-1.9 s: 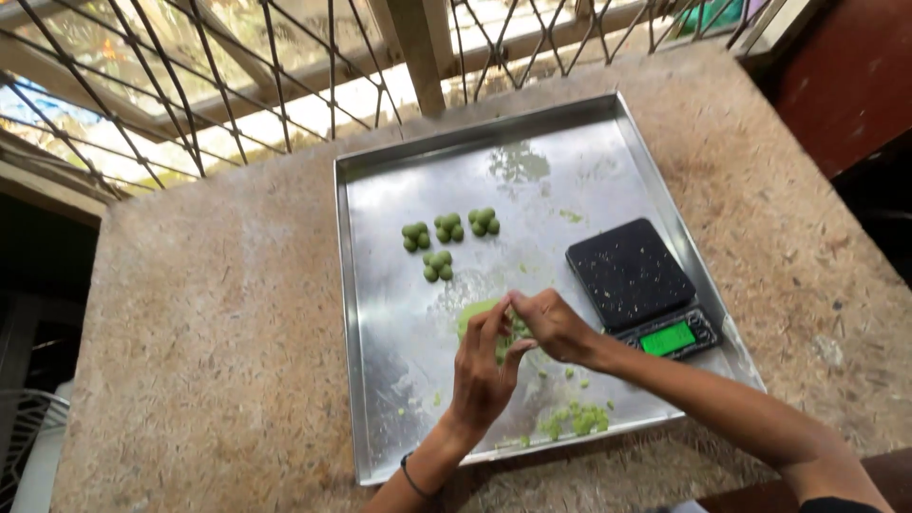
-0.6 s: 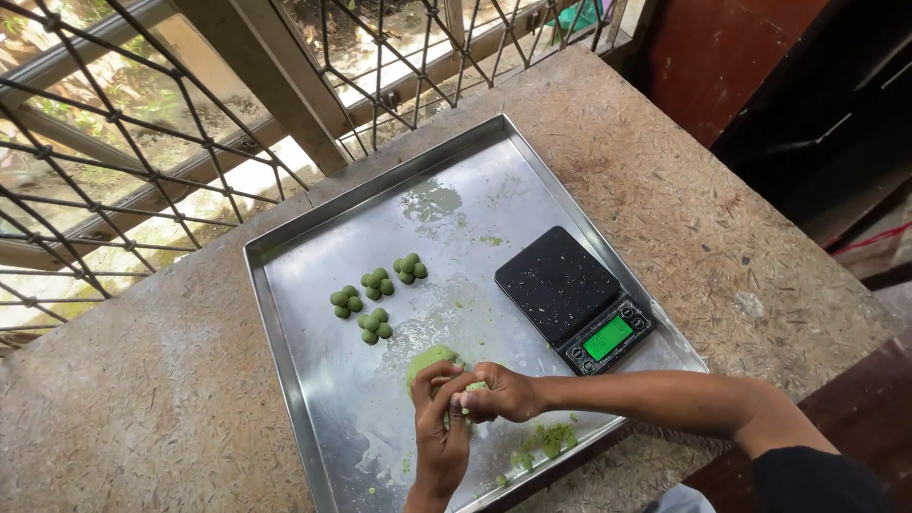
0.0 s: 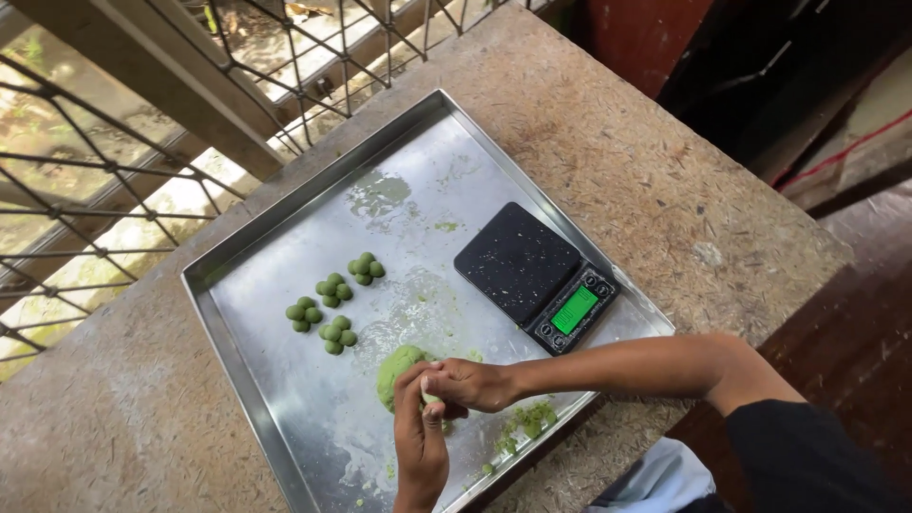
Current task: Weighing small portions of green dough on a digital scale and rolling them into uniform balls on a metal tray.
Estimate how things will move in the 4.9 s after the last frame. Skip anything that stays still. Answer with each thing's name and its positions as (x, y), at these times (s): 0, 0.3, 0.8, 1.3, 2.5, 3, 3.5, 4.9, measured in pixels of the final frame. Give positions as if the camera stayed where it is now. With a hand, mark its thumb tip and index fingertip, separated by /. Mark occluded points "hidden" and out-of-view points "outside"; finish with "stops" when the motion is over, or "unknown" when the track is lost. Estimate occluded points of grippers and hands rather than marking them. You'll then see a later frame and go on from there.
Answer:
small piece of green dough: (430, 396) (417, 403) (452, 397) (424, 395) (460, 385) (449, 387) hidden (461, 379)
left hand: (430, 404)/(447, 376) (407, 402)/(441, 406) (432, 408)/(465, 373) (426, 399)/(440, 381) (459, 397)/(429, 361) (423, 395)/(436, 386) (415, 408)/(434, 376) (445, 403)/(425, 378)
right hand: (423, 388)/(449, 411) (434, 419)/(446, 422) (441, 414)/(430, 425) (436, 380)/(416, 410) (459, 367)/(476, 394) (484, 372)/(469, 390) (472, 382)/(474, 403) (458, 391)/(473, 394)

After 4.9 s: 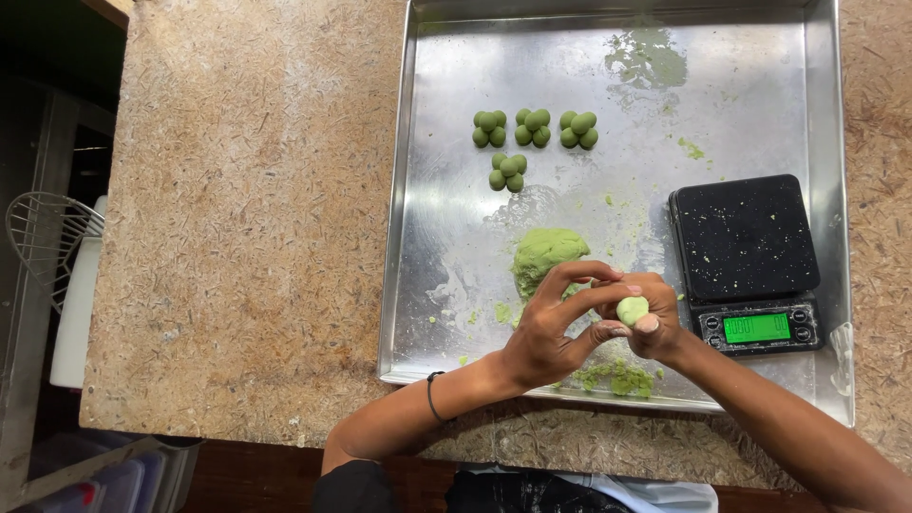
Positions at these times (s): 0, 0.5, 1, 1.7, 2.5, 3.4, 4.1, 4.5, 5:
small piece of green dough: (633, 309) (631, 312) (611, 307) (610, 296) (606, 292) (612, 306) (615, 306) (607, 299) (601, 295)
left hand: (628, 323)/(630, 287) (628, 327)/(634, 288) (618, 320)/(621, 289) (617, 322)/(614, 284) (606, 294)/(610, 272) (603, 292)/(607, 278) (609, 306)/(614, 291) (611, 307)/(615, 282) (605, 298)/(598, 282)
right hand: (635, 320)/(620, 328) (626, 303)/(628, 333) (631, 299)/(622, 327) (631, 286)/(630, 321) (600, 313)/(614, 308) (616, 334)/(626, 324) (615, 328)/(590, 306) (611, 295)/(619, 324) (605, 319)/(611, 309)

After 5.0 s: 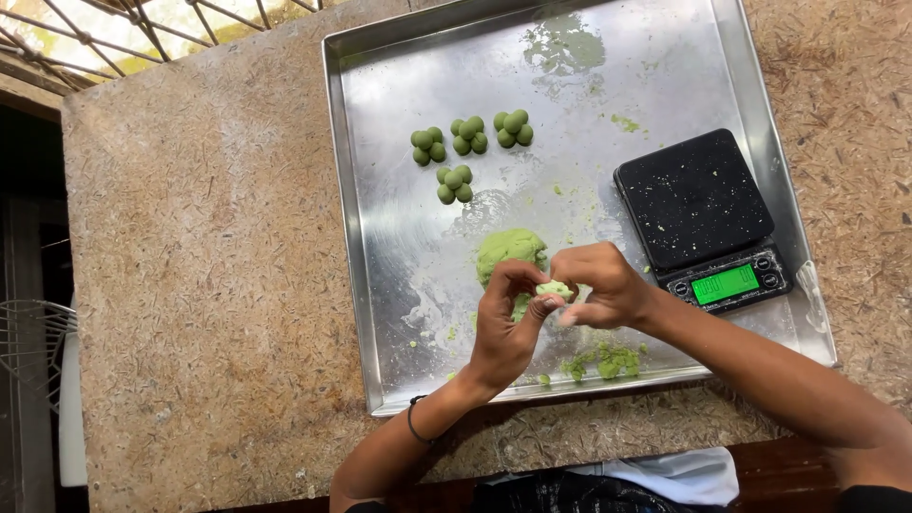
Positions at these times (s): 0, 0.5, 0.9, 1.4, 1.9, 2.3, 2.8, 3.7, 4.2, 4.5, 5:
small piece of green dough: (554, 291) (566, 305) (568, 310) (574, 309) (567, 293) (543, 296) (553, 303) (552, 305) (553, 288) (553, 295) (554, 301)
left hand: (556, 295)/(547, 280) (558, 299)/(555, 288) (558, 311)/(551, 301) (566, 313)/(575, 288) (562, 313)/(572, 267) (549, 302)/(538, 287) (539, 305)/(529, 305) (546, 292)/(553, 275) (553, 302)/(553, 278) (559, 303)/(555, 280) (549, 311)/(537, 309)
right hand: (562, 315)/(572, 301) (572, 320)/(575, 320) (576, 334)/(572, 327) (579, 331)/(573, 321) (566, 306)/(557, 310) (555, 310)/(553, 315) (568, 318)/(558, 323) (554, 318)/(558, 329) (549, 292)/(554, 321) (549, 289)/(549, 316) (560, 301)/(544, 319)

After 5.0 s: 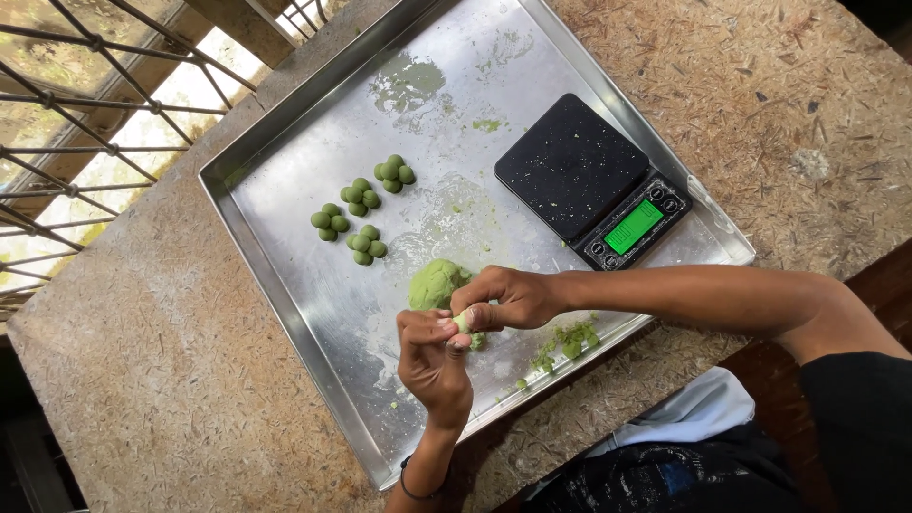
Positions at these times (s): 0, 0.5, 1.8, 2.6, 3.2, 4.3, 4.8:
small piece of green dough: (465, 322) (477, 331) (466, 302) (471, 317) (465, 306) (453, 313) (455, 316)
left hand: (461, 334)/(452, 336) (456, 332)/(464, 338) (452, 316)/(444, 296) (483, 332)/(454, 294) (464, 317)/(444, 284) (440, 317)/(445, 321) (426, 305)/(437, 305)
right hand: (467, 321)/(468, 339) (481, 333)/(477, 334) (474, 294)/(480, 317) (474, 305)/(501, 321) (461, 278)/(491, 323) (453, 325)/(477, 322) (458, 318)/(474, 333)

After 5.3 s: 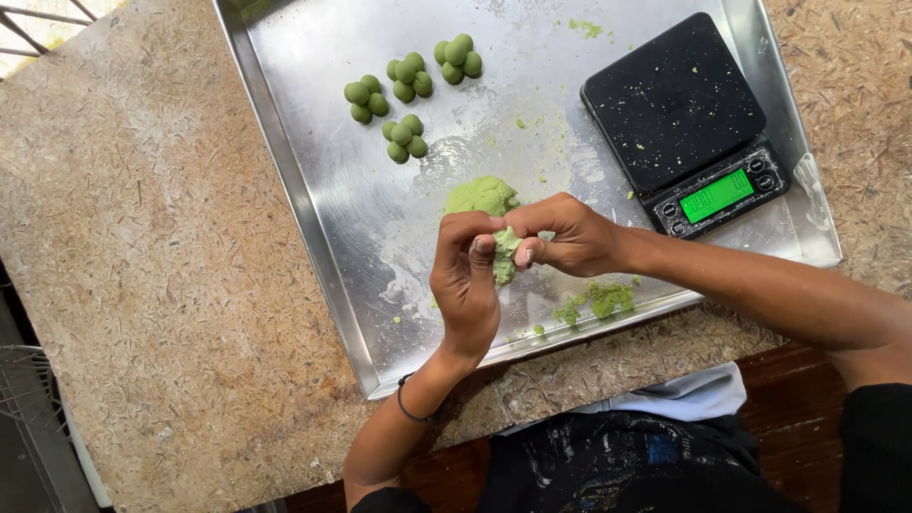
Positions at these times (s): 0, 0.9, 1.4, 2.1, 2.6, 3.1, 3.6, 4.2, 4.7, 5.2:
small piece of green dough: (506, 245) (513, 240) (520, 240) (520, 238) (529, 251) (527, 250) (526, 259) (540, 259) (537, 226) (553, 260)
left hand: (484, 235)/(499, 215) (497, 233)/(500, 226) (503, 236)/(511, 226) (505, 236)/(509, 213) (507, 242)/(522, 224) (544, 275)/(522, 218) (524, 271)/(529, 240) (529, 257)/(539, 245) (534, 258)/(515, 219) (564, 283)/(547, 237)
right hand: (514, 252)/(518, 262) (508, 254)/(500, 246) (522, 248)/(516, 259) (517, 217)/(518, 255) (523, 259)/(507, 267) (532, 239)/(539, 271) (537, 268)/(541, 278) (520, 292)/(540, 264) (532, 232)/(544, 258) (587, 305)/(564, 273)

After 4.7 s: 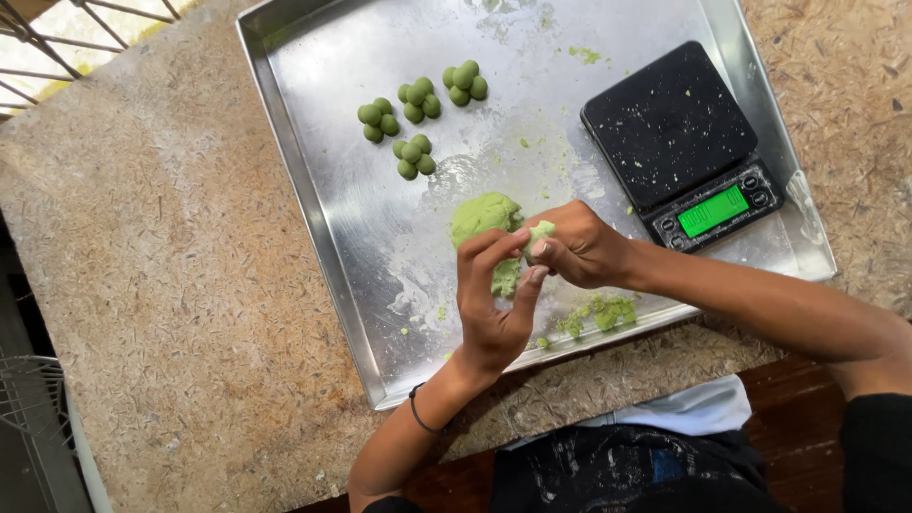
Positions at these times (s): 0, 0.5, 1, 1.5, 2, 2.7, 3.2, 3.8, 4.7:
small piece of green dough: (540, 237) (555, 269) (535, 328) (567, 381) (477, 362) hidden hidden hidden (556, 408)
left hand: (537, 266)/(519, 230) (566, 291)/(549, 247) (539, 354)/(539, 297) (570, 406)/(559, 371) (455, 366)/(492, 359) (560, 367)/(575, 314) (576, 428)/(581, 327) (504, 342)/(530, 314) (510, 339)/(541, 313)
right hand: (536, 243)/(546, 269) (588, 310)/(566, 282) (566, 345)/(541, 314) (579, 380)/(551, 372) (578, 332)/(570, 355) (585, 482)/(503, 382) outside/(556, 396) (563, 435)/(544, 408) (570, 418)/(562, 412)

